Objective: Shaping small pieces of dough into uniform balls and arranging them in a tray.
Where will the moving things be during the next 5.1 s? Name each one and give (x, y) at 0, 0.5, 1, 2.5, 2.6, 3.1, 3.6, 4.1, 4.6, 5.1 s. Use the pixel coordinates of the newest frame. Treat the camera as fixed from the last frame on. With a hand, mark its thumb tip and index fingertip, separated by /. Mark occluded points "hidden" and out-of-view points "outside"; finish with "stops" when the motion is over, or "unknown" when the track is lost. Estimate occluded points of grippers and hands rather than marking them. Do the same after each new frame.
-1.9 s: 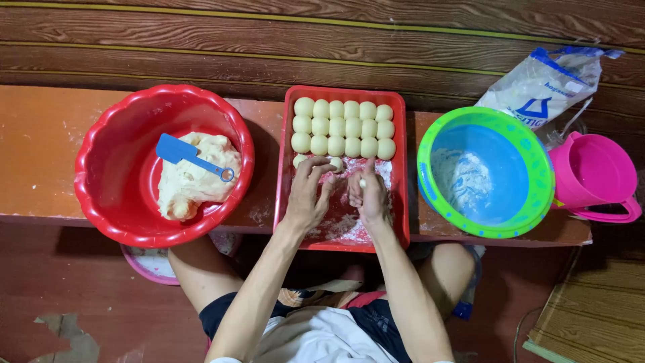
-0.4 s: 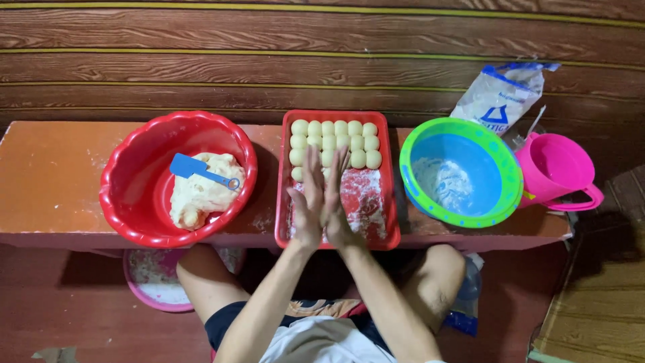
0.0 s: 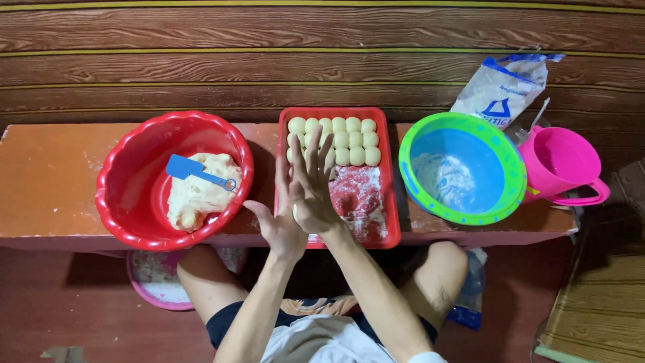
small dough ball: (295, 215) hidden hidden (290, 200) (292, 200) (300, 198) (344, 186) (341, 190) (331, 202) hidden
left hand: (242, 208)/(278, 155) (327, 201)/(334, 186) (296, 191)/(301, 223) (290, 194)/(301, 195) (291, 190)/(301, 200) (291, 184)/(309, 207) (306, 194)/(309, 183) (311, 198)/(317, 192) (328, 216)/(337, 195) (291, 211)/(305, 194)
right hand: (327, 166)/(342, 135) (351, 167)/(357, 151) (332, 188)/(322, 183) (316, 198)/(311, 186) (310, 202)/(304, 195) (304, 216)/(296, 187) (339, 187)/(339, 175) (349, 182)/(336, 185) (329, 207)/(328, 170) (393, 167)/(385, 156)

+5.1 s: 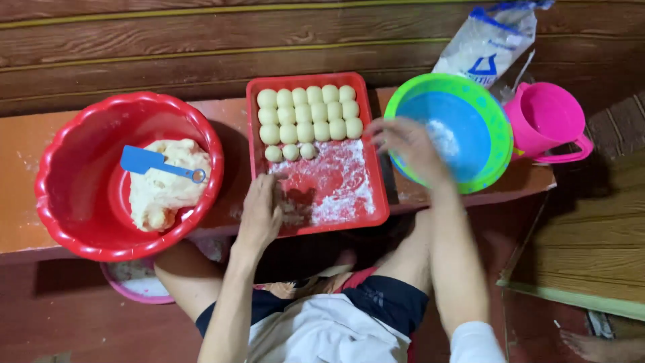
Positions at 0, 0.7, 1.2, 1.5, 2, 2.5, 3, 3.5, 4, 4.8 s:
left hand: (275, 195)/(288, 176) (303, 187)/(297, 190) (306, 184)/(296, 194) (306, 182)/(294, 195) (303, 184)/(296, 190) (301, 183)/(298, 185) (295, 184)/(295, 186) (293, 184)/(292, 186) (291, 188)/(291, 189) (262, 190)/(277, 176)
right hand: (382, 136)/(373, 124) (429, 138)/(420, 124) (437, 144)/(417, 123) (422, 155)/(412, 142) (422, 132)/(426, 141) (428, 127)/(427, 124) (437, 107)/(435, 102) (374, 137)/(382, 124) (333, 204)/(328, 197) (304, 206)/(302, 217)

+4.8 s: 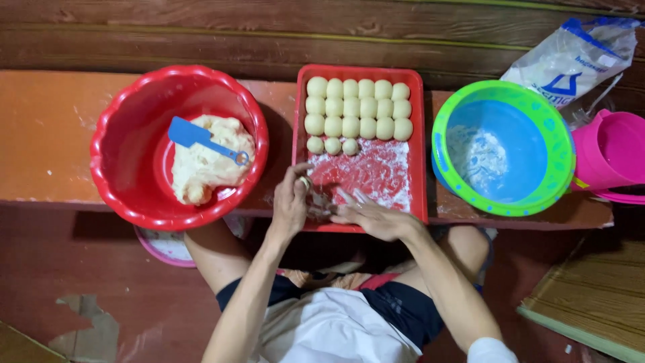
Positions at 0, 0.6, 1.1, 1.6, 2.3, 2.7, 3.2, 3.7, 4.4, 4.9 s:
small dough ball: (303, 184) hidden hidden hidden hidden hidden hidden (307, 186) (349, 160) (374, 158)
left hand: (298, 183)/(313, 168) (314, 183)/(321, 179) (320, 184)/(312, 194) (320, 182)/(312, 194) (323, 188)/(313, 194) (324, 185)/(315, 192) (329, 186)/(314, 194) (328, 184)/(312, 187) (369, 183)/(343, 162) (347, 166)/(351, 150)
right hand: (338, 205)/(331, 213) (323, 197)/(313, 199) (364, 174)/(379, 153) (353, 207)/(361, 188) (349, 197)/(359, 172) (364, 166)/(380, 153) (350, 192)/(368, 170) (369, 201)/(354, 180) (376, 155)/(363, 161) (378, 157)/(376, 149)

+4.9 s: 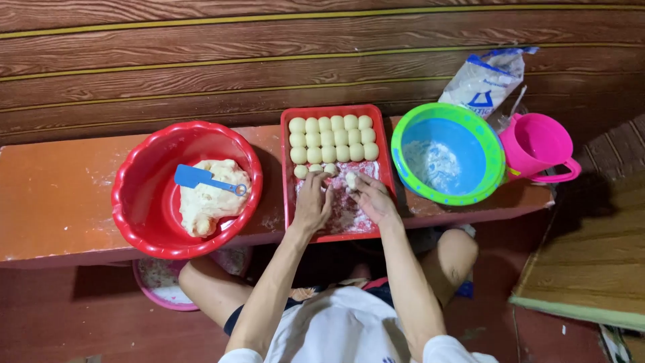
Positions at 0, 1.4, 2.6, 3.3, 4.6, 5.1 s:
left hand: (330, 187)/(331, 173) (334, 186)/(324, 167) (331, 190)/(335, 184) stops

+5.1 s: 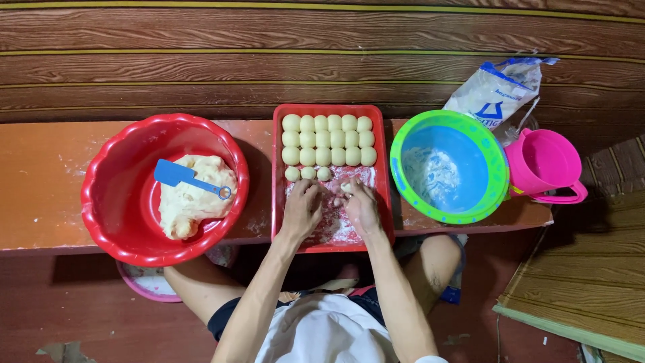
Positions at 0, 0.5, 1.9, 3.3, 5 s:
small dough ball: (348, 188) (359, 202) hidden hidden (336, 204)
left hand: (320, 196)/(329, 194) (320, 197)/(326, 194) (318, 195)/(329, 167) (287, 196)/(309, 153) (301, 182)/(316, 145)
right hand: (347, 178)/(343, 177) (373, 172)/(361, 202) (336, 189)/(343, 151) (326, 245)/(329, 171) (352, 171)/(348, 139)

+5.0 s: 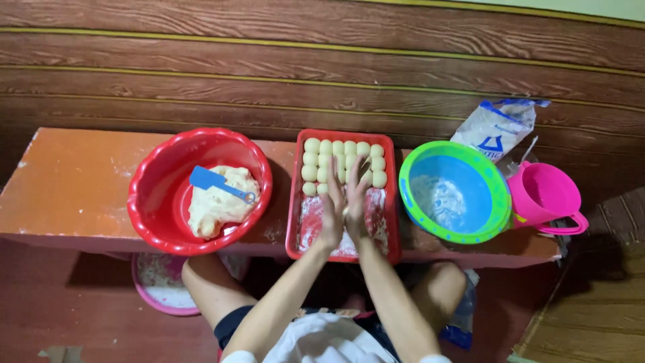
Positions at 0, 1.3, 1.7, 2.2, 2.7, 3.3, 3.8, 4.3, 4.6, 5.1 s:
small dough ball: (345, 212) (336, 210) (337, 215) (347, 223) (344, 219) (335, 208) (329, 199) hidden hidden hidden
left hand: (317, 186)/(330, 162) (302, 193)/(318, 148) (284, 188)/(302, 147) (288, 199)/(320, 167) (290, 185)/(300, 144) (325, 194)/(340, 161) (309, 187)/(326, 163) (297, 171)/(313, 129) (313, 199)/(326, 155) (327, 165)/(312, 135)
right hand: (360, 182)/(358, 158) (349, 184)/(353, 157) (388, 185)/(380, 160) (409, 183)/(397, 154) (389, 193)/(379, 171) (371, 177)/(360, 155) (359, 197)/(347, 161) (336, 202)/(334, 167) (333, 192)/(328, 159) (325, 207)/(329, 176)

